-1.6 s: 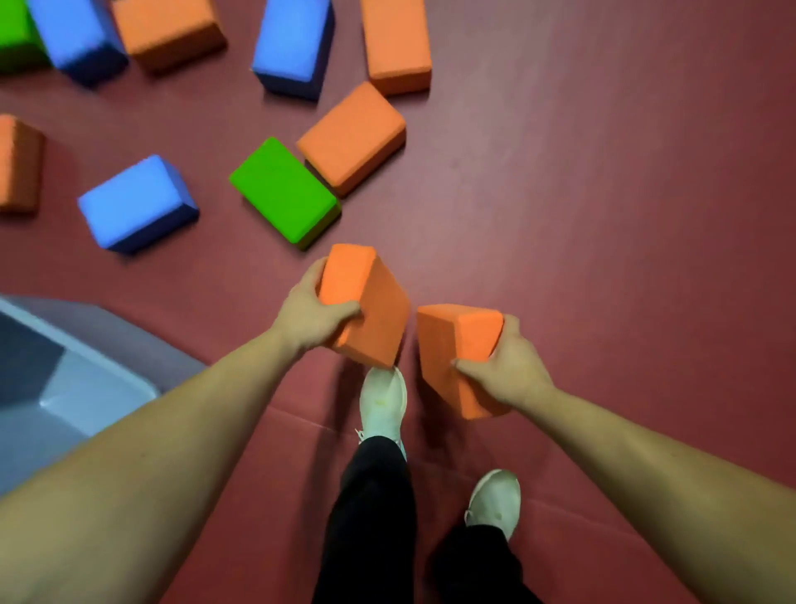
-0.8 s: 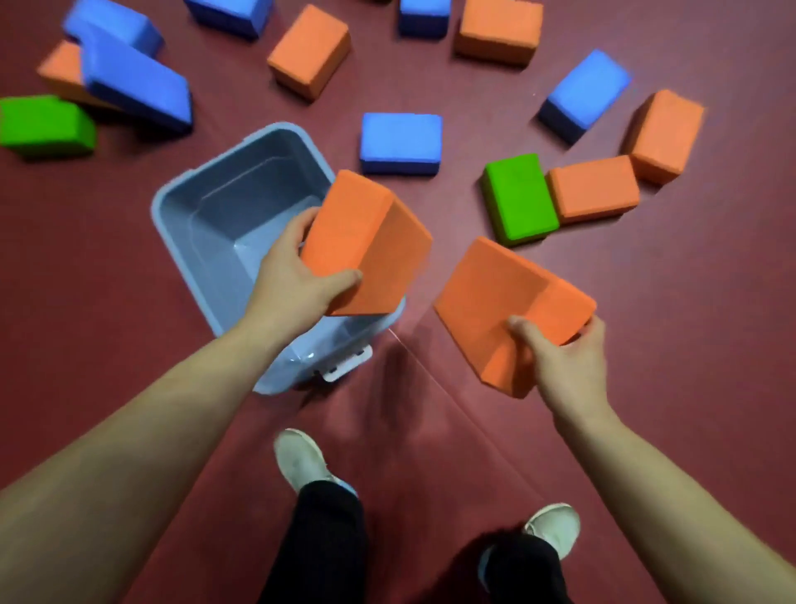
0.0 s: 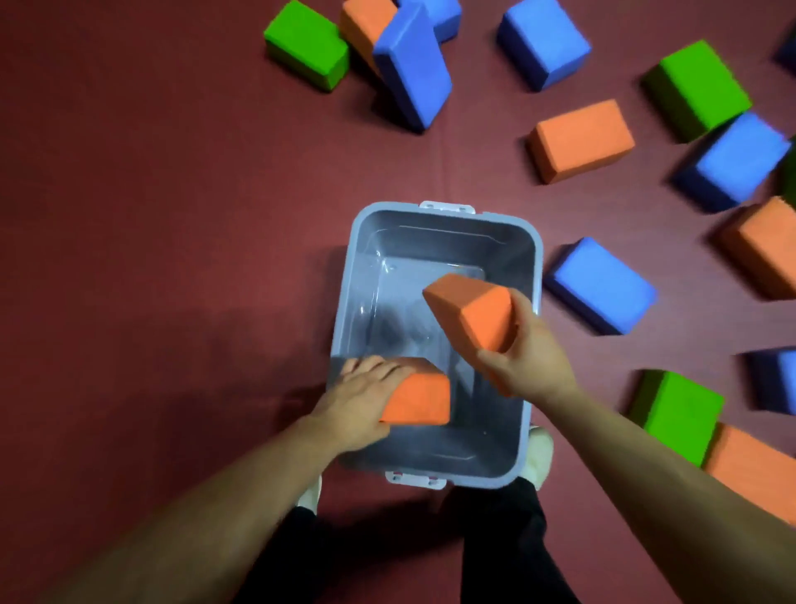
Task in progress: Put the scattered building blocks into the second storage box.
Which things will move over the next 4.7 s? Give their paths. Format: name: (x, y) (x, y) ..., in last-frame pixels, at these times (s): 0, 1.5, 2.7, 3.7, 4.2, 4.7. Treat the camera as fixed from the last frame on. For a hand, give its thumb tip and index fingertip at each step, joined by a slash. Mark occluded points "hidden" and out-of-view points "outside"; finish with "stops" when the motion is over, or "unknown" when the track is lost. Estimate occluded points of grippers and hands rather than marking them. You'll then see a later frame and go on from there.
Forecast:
orange foam block: (410, 392) (406, 431) (391, 429) stops
orange foam block: (470, 320) (388, 385) (417, 378) stops
blue foam block: (602, 285) (602, 285) (602, 285) (602, 285) (607, 284) (627, 223)
green foam block: (678, 415) (678, 415) (678, 415) (681, 417) (679, 415) (720, 324)
left hand: (385, 426)/(413, 367) (365, 444)/(366, 419) (573, 248)/(558, 243) (596, 281)/(560, 273) (601, 278)/(563, 270) (617, 218)/(582, 218)
right hand: (474, 353)/(492, 295) (382, 390)/(372, 358) (615, 251)/(610, 243) (666, 389)/(652, 360) (666, 394)/(657, 366) (706, 312)/(708, 278)

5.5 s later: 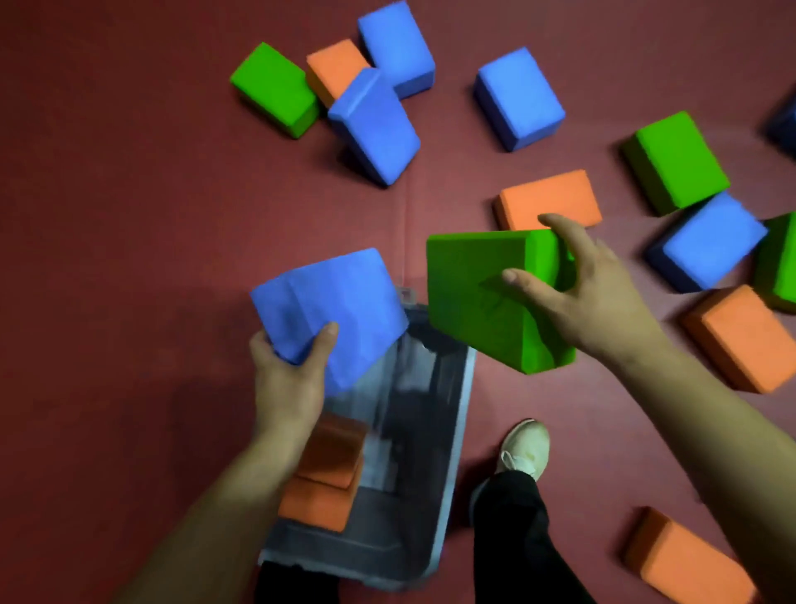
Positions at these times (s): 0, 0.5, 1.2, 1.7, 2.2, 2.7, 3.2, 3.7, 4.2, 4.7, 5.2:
blue foam block: (331, 316) (287, 428) (314, 422) (319, 422) (339, 427) stops
green foam block: (500, 299) (360, 380) (331, 391) (342, 393) (340, 392) (339, 384) stops
blue foam block: (706, 242) (706, 242) (706, 242) (706, 242) (706, 242) (706, 242) (706, 242) (706, 242) (706, 242) (700, 246) (677, 256)
left hand: (330, 328)/(290, 329) (300, 421)/(269, 429) (328, 411)/(306, 439) (325, 426)/(305, 443) (350, 430)/(349, 452) (299, 415)/(300, 437) (363, 287)/(370, 311) (577, 231)/(557, 256) (578, 215)/(551, 244) (562, 208)/(545, 238) (547, 209)/(521, 222)
right hand: (510, 274)/(542, 216) (351, 366)/(366, 313) (314, 400)/(330, 351) (337, 389)/(332, 363) (338, 385)/(330, 361) (325, 394)/(323, 361) (460, 274)/(462, 269) (689, 262)/(677, 274) (694, 254)/(662, 265) (698, 251)/(668, 259) (696, 253)/(680, 264)

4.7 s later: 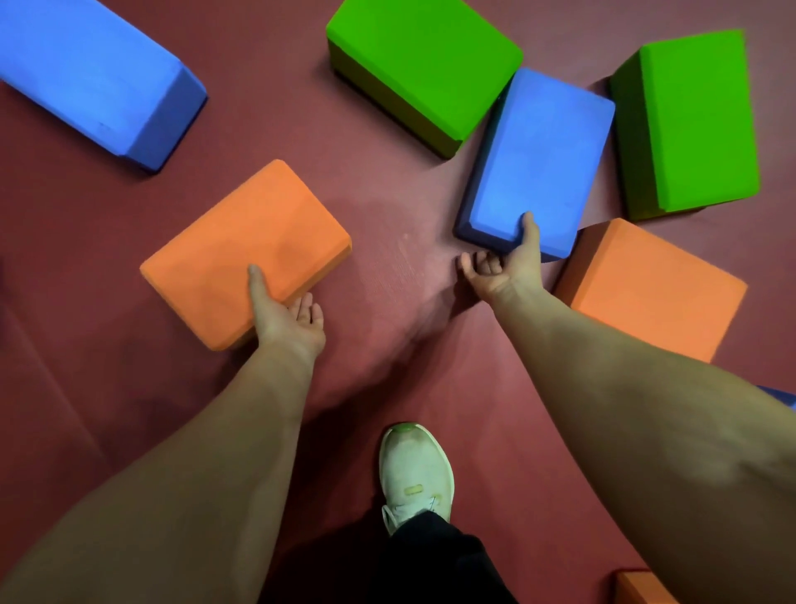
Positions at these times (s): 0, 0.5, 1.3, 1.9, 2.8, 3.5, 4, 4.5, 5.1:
orange foam block: (246, 253) (184, 345) outside outside outside outside outside outside outside
blue foam block: (536, 164) (491, 236) outside outside outside outside outside outside outside
left hand: (259, 258)/(293, 293) (132, 365)/(145, 374) unknown
right hand: (519, 207)/(491, 228) (481, 291)/(477, 295) outside unknown

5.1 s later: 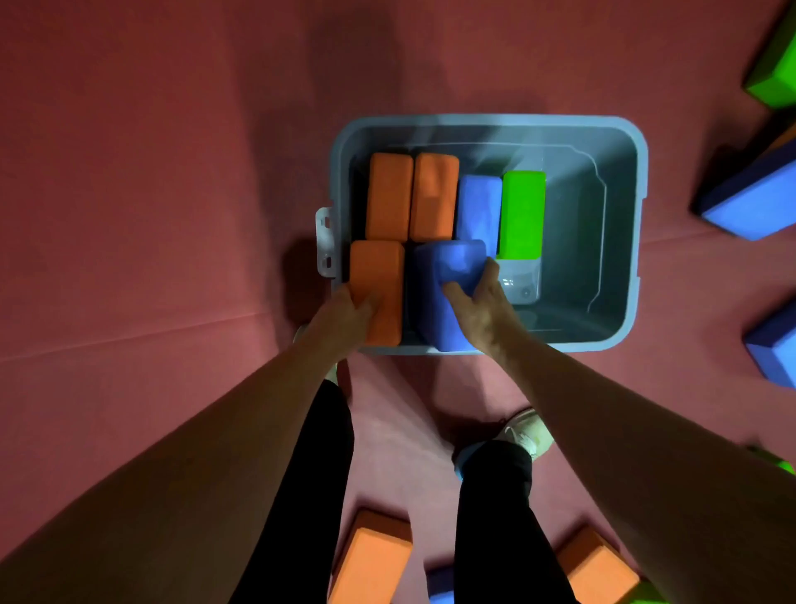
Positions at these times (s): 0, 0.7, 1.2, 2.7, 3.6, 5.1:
orange foam block: (377, 291) (390, 294) (393, 292) hidden hidden hidden
blue foam block: (449, 293) (436, 296) (435, 292) (420, 284) stops
blue foam block: (752, 194) (752, 194) (752, 194) (752, 194) (751, 178) (657, 245)
orange foam block: outside outside outside outside outside (792, 155)
left hand: (381, 295)/(354, 288) (390, 296)/(364, 309) (393, 290)/(368, 300) outside/(788, 322) outside outside
right hand: (439, 283)/(478, 268) (435, 291)/(447, 277) (434, 287)/(446, 273) outside outside outside

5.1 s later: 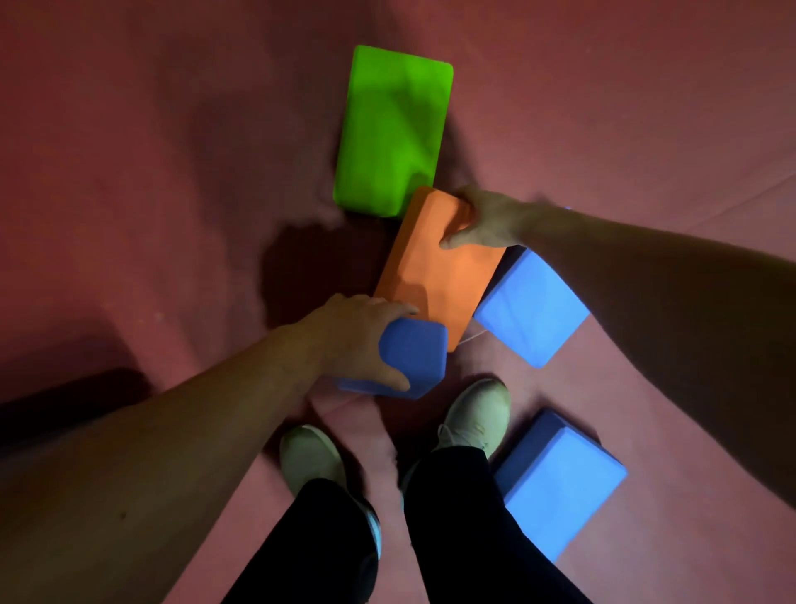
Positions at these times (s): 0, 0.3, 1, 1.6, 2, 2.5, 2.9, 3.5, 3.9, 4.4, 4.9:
blue foam block: (400, 357) (396, 367) outside outside outside outside outside outside outside outside outside
orange foam block: (440, 266) (450, 268) (394, 496) outside outside outside outside outside outside outside outside
left hand: (407, 386)/(414, 312) (409, 382)/(399, 311) outside/(70, 522) outside outside outside outside outside outside outside outside
right hand: (436, 238)/(456, 185) (433, 255)/(468, 205) (358, 548)/(432, 446) outside outside outside outside outside outside outside outside

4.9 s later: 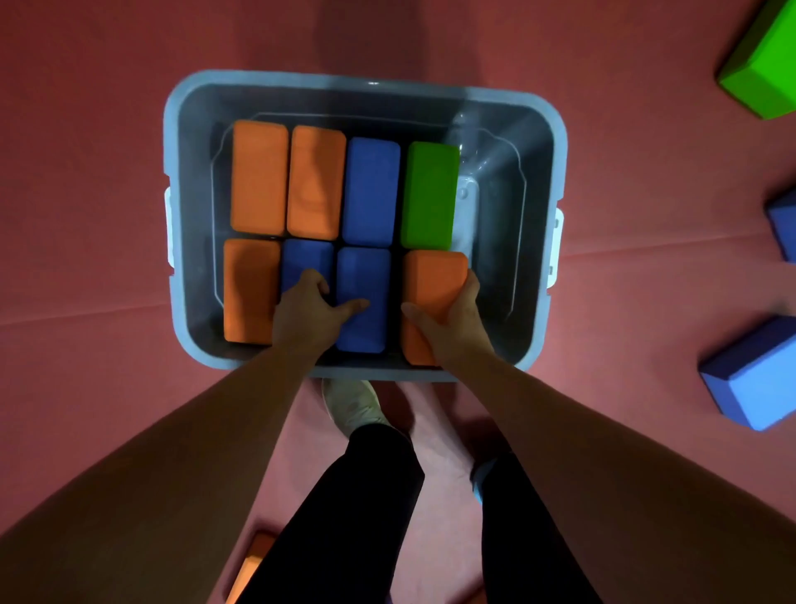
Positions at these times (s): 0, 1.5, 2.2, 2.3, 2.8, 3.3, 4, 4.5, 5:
blue foam block: (362, 299) (376, 274) hidden hidden hidden hidden hidden hidden hidden
blue foam block: (784, 224) (784, 224) (784, 224) (784, 224) (784, 224) (784, 224) outside outside outside
blue foam block: (754, 374) (754, 374) (754, 374) (754, 374) (754, 374) (762, 375) (720, 375) outside outside
left hand: (367, 300)/(325, 294) (464, 273)/(442, 281) outside outside outside outside outside outside outside
right hand: (399, 305)/(456, 264) (524, 276)/(521, 293) outside outside outside outside outside outside outside

